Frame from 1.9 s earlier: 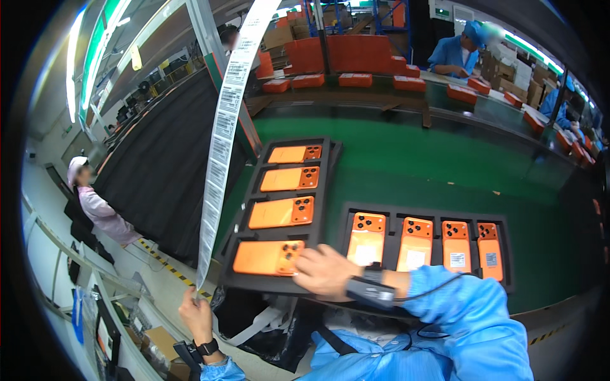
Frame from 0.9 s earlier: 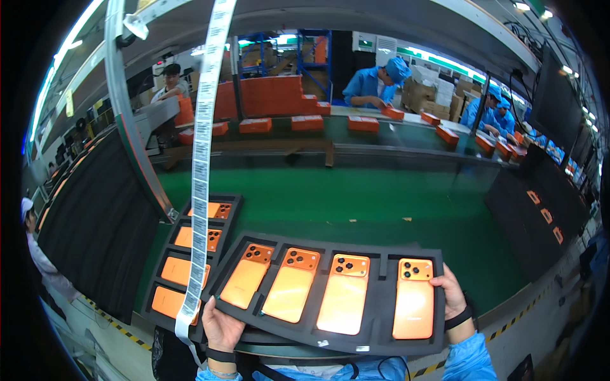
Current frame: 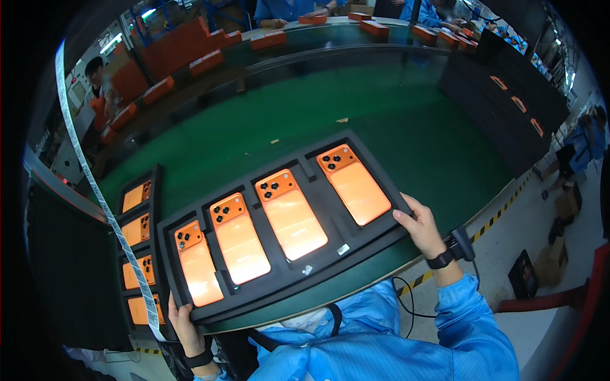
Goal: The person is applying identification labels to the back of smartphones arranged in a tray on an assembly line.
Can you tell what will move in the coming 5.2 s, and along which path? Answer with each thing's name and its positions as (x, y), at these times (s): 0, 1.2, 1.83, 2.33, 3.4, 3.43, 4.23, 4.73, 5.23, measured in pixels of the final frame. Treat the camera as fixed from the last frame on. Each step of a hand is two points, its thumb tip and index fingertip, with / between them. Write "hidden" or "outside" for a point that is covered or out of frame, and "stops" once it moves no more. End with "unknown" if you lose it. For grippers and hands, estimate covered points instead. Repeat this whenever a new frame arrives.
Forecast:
black foam tray of four orange phones: (269, 227) (273, 233) (280, 229) (286, 219) stops
long white strip of labels: (91, 181) (91, 181) (91, 181) (113, 187) (65, 122) (56, 128) hidden hidden hidden
left hand: (189, 306)/(178, 285) (187, 310)/(173, 280) (202, 303)/(183, 283) (150, 306)/(126, 294) (158, 314)/(154, 302) (154, 337)/(144, 334) unknown
right hand: (395, 213)/(392, 195) (414, 199)/(412, 201) unknown

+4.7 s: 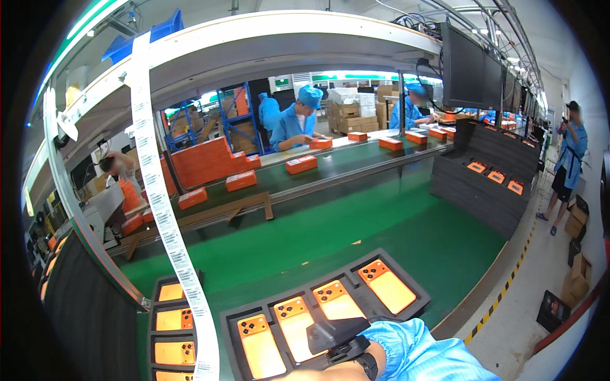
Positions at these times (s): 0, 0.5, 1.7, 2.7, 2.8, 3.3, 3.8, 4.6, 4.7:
long white strip of labels: (163, 211) hidden (189, 293) (155, 225) (153, 224) (194, 242) (175, 251) (180, 259) (180, 258)
small printed identification label: hidden hidden outside hidden hidden hidden (264, 320) (268, 309) (268, 309)

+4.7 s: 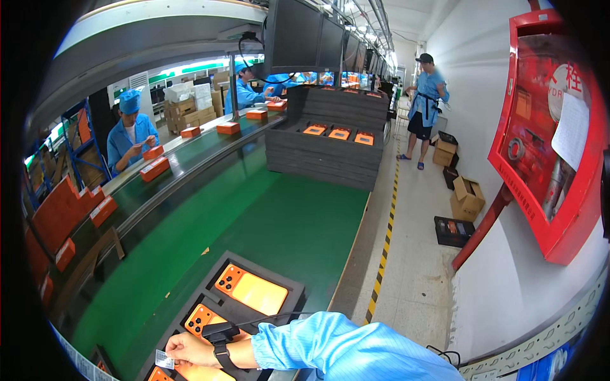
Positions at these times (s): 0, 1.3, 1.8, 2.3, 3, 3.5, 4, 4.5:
long white strip of labels: hidden hidden (71, 326) (93, 325) (100, 335) (101, 335) (100, 332) (97, 325)
small printed identification label: (165, 359) (164, 356) (164, 366) outside outside outside stops
clear protective phone film: hidden hidden outside (154, 369) stops
left hand: outside outside outside (140, 374)/(144, 374) (139, 374)/(142, 374) stops
right hand: (165, 353)/(168, 355) (166, 350)/(168, 351) (167, 356)/(168, 359) outside outside unknown

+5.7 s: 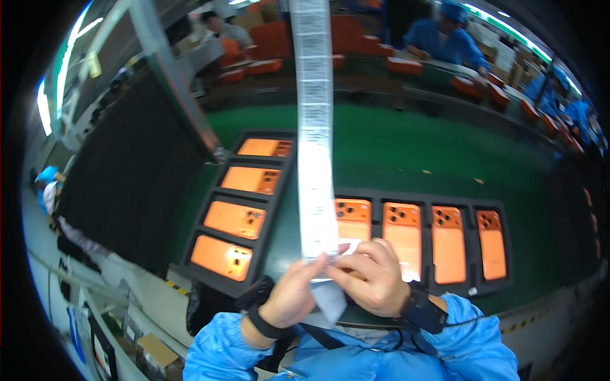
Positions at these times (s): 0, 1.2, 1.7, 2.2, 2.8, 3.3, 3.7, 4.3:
long white strip of labels: (315, 133) (310, 39) (389, 117) (365, 130) (409, 115) (372, 125) stops
small printed identification label: (322, 270) (384, 277) (464, 230) (457, 215) (441, 221) (403, 255) stops
clear protective phone film: hidden hidden (403, 255) (405, 255) (405, 220) (409, 202) stops
left hand: (323, 254)/(344, 247) (363, 203)/(377, 204) (390, 280)/(386, 270) (383, 282)/(382, 280) (394, 207)/(396, 206) (392, 187)/(389, 191) stops
right hand: (346, 282)/(336, 268) (407, 266)/(410, 267) (472, 230)/(478, 224) (466, 217)/(469, 209) (447, 219)/(444, 217) (405, 251)/(408, 248) stops

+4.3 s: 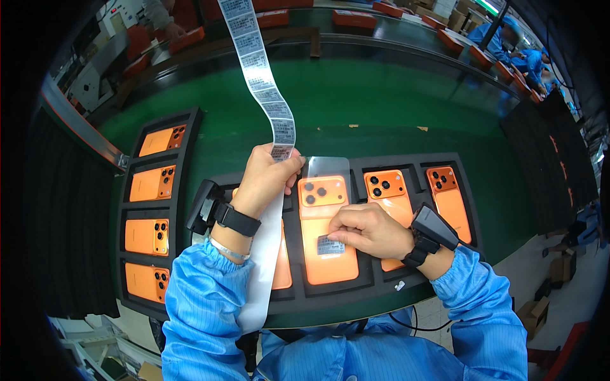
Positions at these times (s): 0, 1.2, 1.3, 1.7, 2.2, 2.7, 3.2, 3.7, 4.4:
long white strip of labels: (262, 86) (245, 16) (240, 8) (232, 37) (236, 31) (249, 25) (263, 26) (302, 19) (302, 21)
small printed identification label: hidden hidden hidden (270, 221) (293, 244) (312, 241) (439, 217) (456, 189) (434, 178)
clear protective phone film: (325, 175) (315, 186) (334, 262) stops
clear protective phone film: hidden hidden hidden hidden hidden hidden (415, 253) (399, 235) (399, 233)
left hand: (303, 158)/(300, 164) (298, 160)/(297, 165) (275, 171)/(282, 173) (283, 241)/(298, 223) (284, 231)/(308, 218) (316, 226)/(339, 210) (363, 231)/(363, 217) (389, 261)/(388, 247) (384, 254)/(384, 248)
right hand: (333, 238)/(336, 233) (314, 222)/(306, 168) (313, 222)/(310, 165) (294, 238)/(287, 208) (315, 258)/(300, 256) (338, 260)/(323, 253) (439, 221)/(457, 207) (463, 191)/(468, 185) (441, 177)/(437, 176)

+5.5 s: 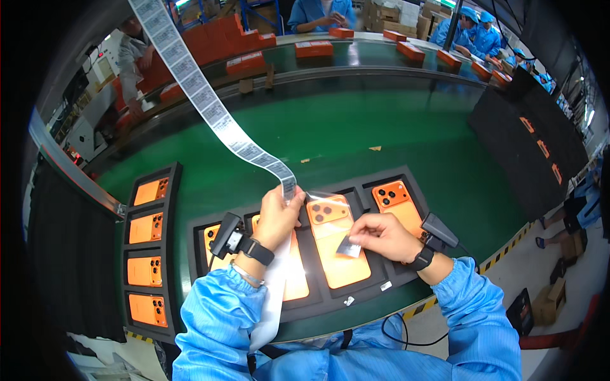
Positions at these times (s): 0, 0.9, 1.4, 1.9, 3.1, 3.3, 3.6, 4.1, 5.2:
long white strip of labels: (221, 122) (240, 136) (241, 134) (239, 134) (226, 119) (227, 111) (195, 126) (201, 148) (227, 96)
small printed identification label: hidden hidden hidden hidden hidden hidden (269, 251) (266, 271) (439, 200)
clear protective phone film: (327, 206) (332, 202) (332, 201) (330, 200) (325, 212) (339, 259) hidden hidden hidden
left hand: (304, 194)/(301, 197) (302, 191)/(300, 197) (301, 192)/(300, 197) (301, 192)/(300, 197) (304, 187)/(301, 194) (279, 220)/(288, 218) (282, 267)/(299, 253) (261, 259)/(278, 244) (362, 232)/(358, 217)
right hand: (356, 230)/(355, 231) (341, 247)/(343, 243) (339, 248)/(341, 244) (338, 247)/(340, 244) (326, 238)/(313, 187) (338, 269)/(318, 234) (295, 266)/(283, 234) (294, 280)/(276, 273) (442, 206)/(451, 195)

